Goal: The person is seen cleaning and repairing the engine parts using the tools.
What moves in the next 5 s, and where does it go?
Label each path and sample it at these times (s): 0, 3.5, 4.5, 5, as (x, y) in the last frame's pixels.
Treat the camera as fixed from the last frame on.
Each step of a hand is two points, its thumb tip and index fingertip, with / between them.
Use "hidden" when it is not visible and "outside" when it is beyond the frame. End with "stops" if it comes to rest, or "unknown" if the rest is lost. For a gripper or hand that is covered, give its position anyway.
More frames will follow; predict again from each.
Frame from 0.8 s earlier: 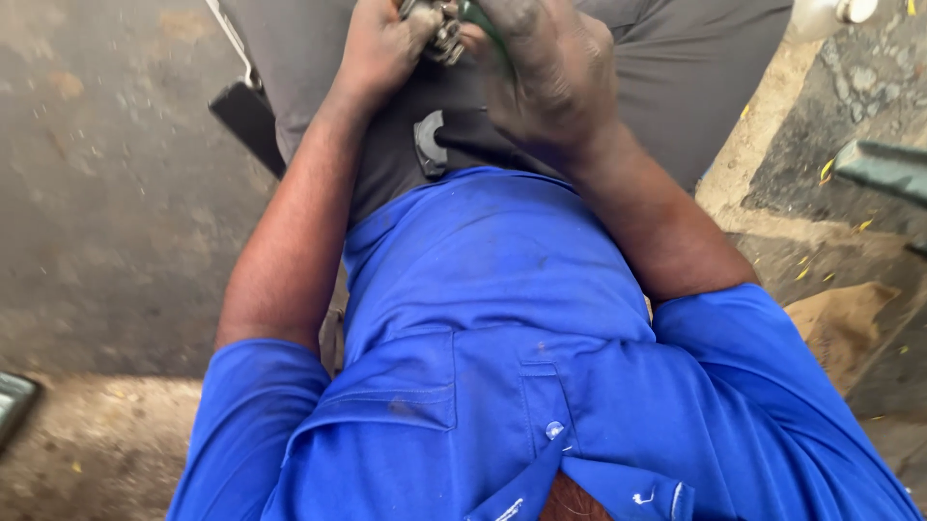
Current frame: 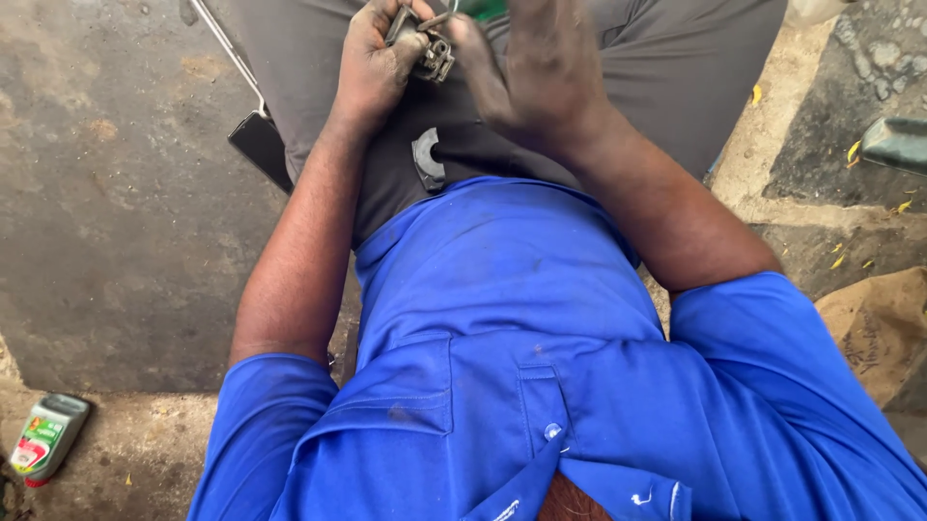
small black and metal switch housing: (432, 49) (437, 49) (453, 24) (471, 27)
large green-handled screwdriver: (475, 9) hidden hidden outside
left hand: (421, 36)/(429, 23) (423, 36)/(437, 49) outside outside
right hand: (453, 26)/outside (517, 11)/(527, 25) outside outside

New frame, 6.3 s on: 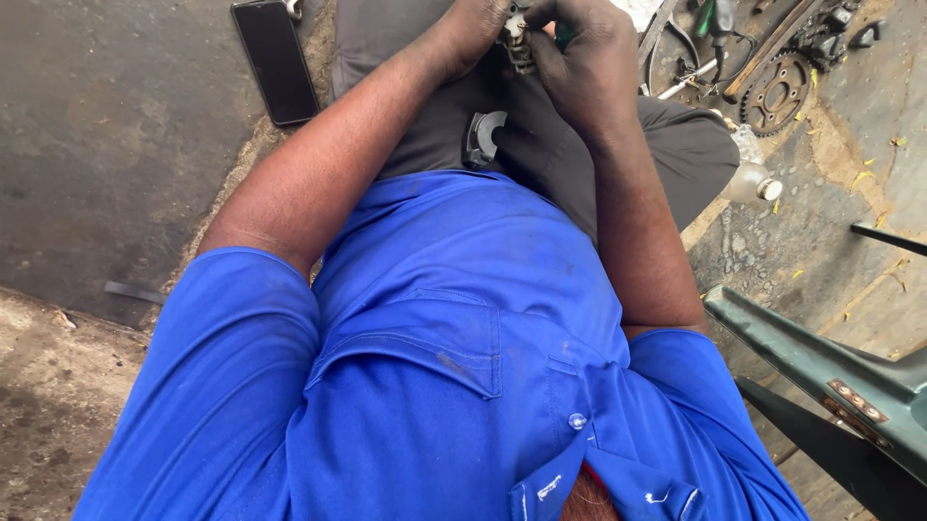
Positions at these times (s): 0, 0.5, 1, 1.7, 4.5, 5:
large green-handled screwdriver: (562, 30) (549, 29) (549, 33) (555, 33) (574, 48) (578, 48)
left hand: outside/(533, 16) outside/(534, 26) outside/(532, 34) (521, 7)/(526, 34) (528, 12)/(528, 34) (521, 13)/(522, 43)
right hand: (534, 31)/(533, 19) (533, 31)/(537, 17) (531, 36)/(539, 27) (527, 27)/(540, 17) (542, 28)/(557, 35) (540, 24)/(561, 32)

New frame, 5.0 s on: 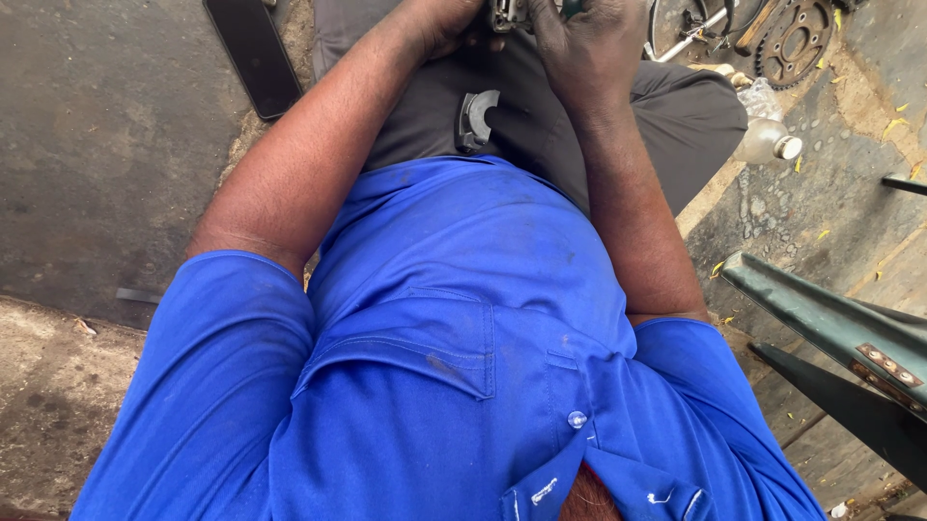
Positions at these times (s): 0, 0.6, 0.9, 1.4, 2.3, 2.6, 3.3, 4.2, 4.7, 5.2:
small black and metal switch housing: (504, 14) (504, 15) (510, 8) (516, 4) outside (523, 2) (518, 6) outside stops
large green-handled screwdriver: (569, 7) (563, 13) (634, 13) (752, 18) outside outside outside outside outside outside
left hand: outside/(514, 8) outside/(514, 11) outside/(516, 6) outside/(521, 10) outside outside outside outside stops
right hand: outside outside/(547, 2) (628, 9)/(631, 2) outside outside outside outside outside outside outside

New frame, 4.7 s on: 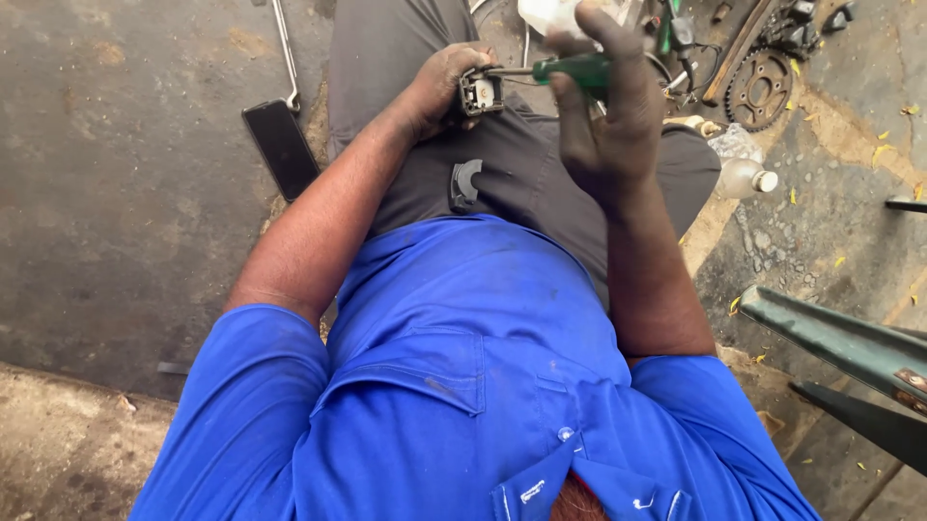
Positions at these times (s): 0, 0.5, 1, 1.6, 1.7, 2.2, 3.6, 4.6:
large green-handled screwdriver: (558, 71) (562, 70) (564, 65) (556, 68) (557, 64) (578, 86) (565, 99) (552, 126)
left hand: (483, 58)/(493, 74) (484, 59)/(494, 77) (480, 57)/(490, 78) (466, 24)/(495, 87) (467, 25)/(494, 86) (470, 28)/(498, 86) (482, 56)/(494, 76) (474, 59)/(495, 86)
right hand: (545, 65)/(587, 10) (544, 55)/outside (562, 54)/(594, 23) (536, 63)/(574, 12) (535, 58)/(576, 6) (587, 63)/(617, 33) (588, 103)/(617, 91) (573, 158)/(573, 151)

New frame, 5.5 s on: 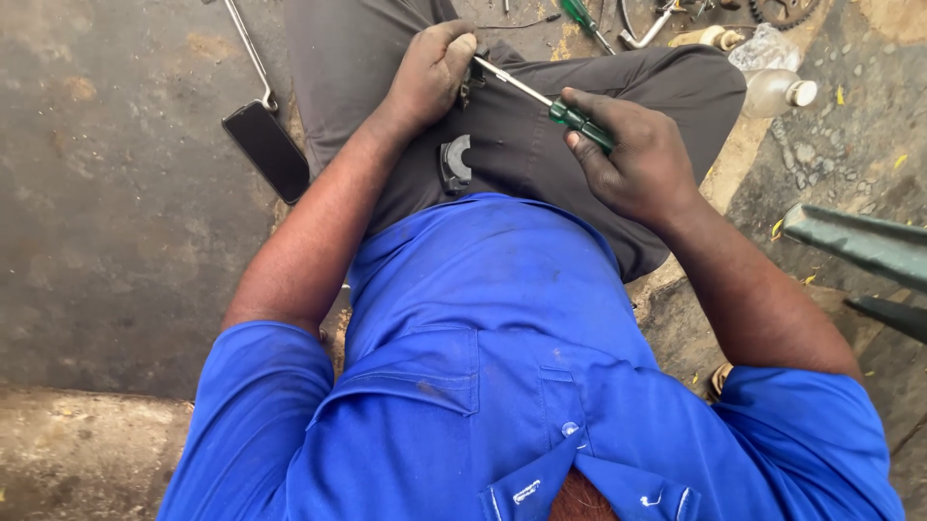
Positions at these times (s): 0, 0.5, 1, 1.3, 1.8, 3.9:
small black and metal switch housing: (469, 78) (474, 85) (467, 89) (460, 90) (438, 79) (440, 86)
large green-handled screwdriver: (556, 110) (564, 123) (548, 134) (544, 135) (546, 102) (533, 84)
left hand: (471, 36)/(476, 51) (477, 55)/(482, 55) (476, 58)/(473, 66) (457, 31)/(478, 77) (411, 16)/(457, 60) (428, 29)/(452, 73)
right hand: (569, 135)/(566, 96) (565, 137)/(567, 111) (550, 139)/(551, 127) (550, 141)/(544, 131) (560, 134)/(571, 106) (558, 115)/(590, 66)

